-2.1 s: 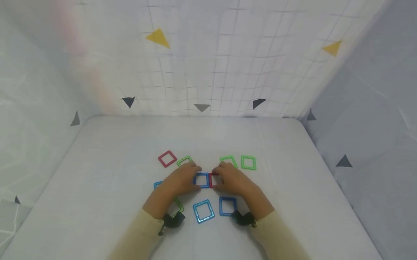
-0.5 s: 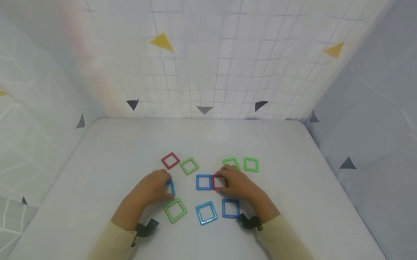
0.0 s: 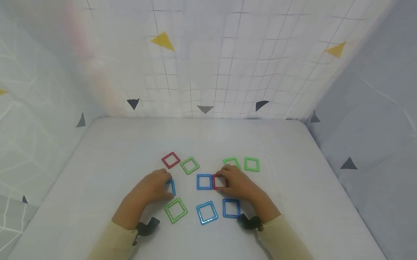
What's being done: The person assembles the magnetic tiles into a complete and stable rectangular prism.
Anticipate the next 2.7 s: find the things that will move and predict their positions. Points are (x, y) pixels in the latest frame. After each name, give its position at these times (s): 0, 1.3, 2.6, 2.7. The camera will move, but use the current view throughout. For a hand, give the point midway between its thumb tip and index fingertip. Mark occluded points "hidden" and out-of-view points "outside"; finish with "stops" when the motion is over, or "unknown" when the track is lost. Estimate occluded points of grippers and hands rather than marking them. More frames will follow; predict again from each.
light blue square magnetic tile: (168, 188) (176, 180) (188, 180) (188, 180)
left hand: (176, 189) (184, 180) (194, 180) (194, 180)

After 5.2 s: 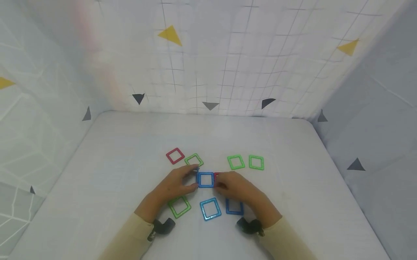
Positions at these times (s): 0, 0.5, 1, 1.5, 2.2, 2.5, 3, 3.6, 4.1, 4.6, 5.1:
light blue square magnetic tile: (210, 209) (211, 209) (213, 199) (216, 192) (222, 185) (222, 185) (219, 184) (214, 184) (208, 185) stops
right hand: (218, 189) (214, 203) (218, 194) (221, 187) (228, 183) (229, 183) (226, 182) (220, 181) (216, 182) stops

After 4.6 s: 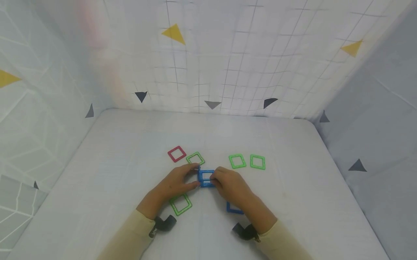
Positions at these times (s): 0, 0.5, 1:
right hand: (216, 180) (215, 180) (230, 183)

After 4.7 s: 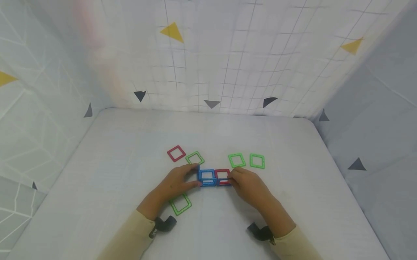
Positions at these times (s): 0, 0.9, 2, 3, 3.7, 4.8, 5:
red square magnetic tile: (223, 177) (222, 182) (217, 189) stops
dark blue square magnetic tile: (223, 182) (221, 188) (215, 196) stops
right hand: (233, 181) (228, 189) (222, 190) (240, 168) (240, 163) (240, 155) (241, 154)

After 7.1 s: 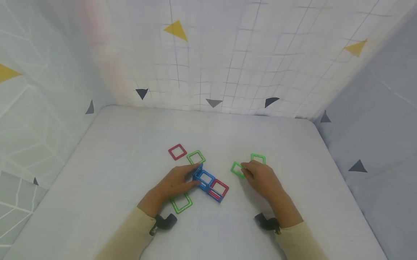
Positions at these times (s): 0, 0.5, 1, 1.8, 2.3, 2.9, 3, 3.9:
green square magnetic tile: (238, 170) (235, 174) (231, 178) (227, 181) (225, 179) (222, 177) (220, 177) (210, 170)
right hand: (246, 169) (242, 175) (238, 179) (233, 181) (230, 178) (227, 177) (225, 176) (216, 170)

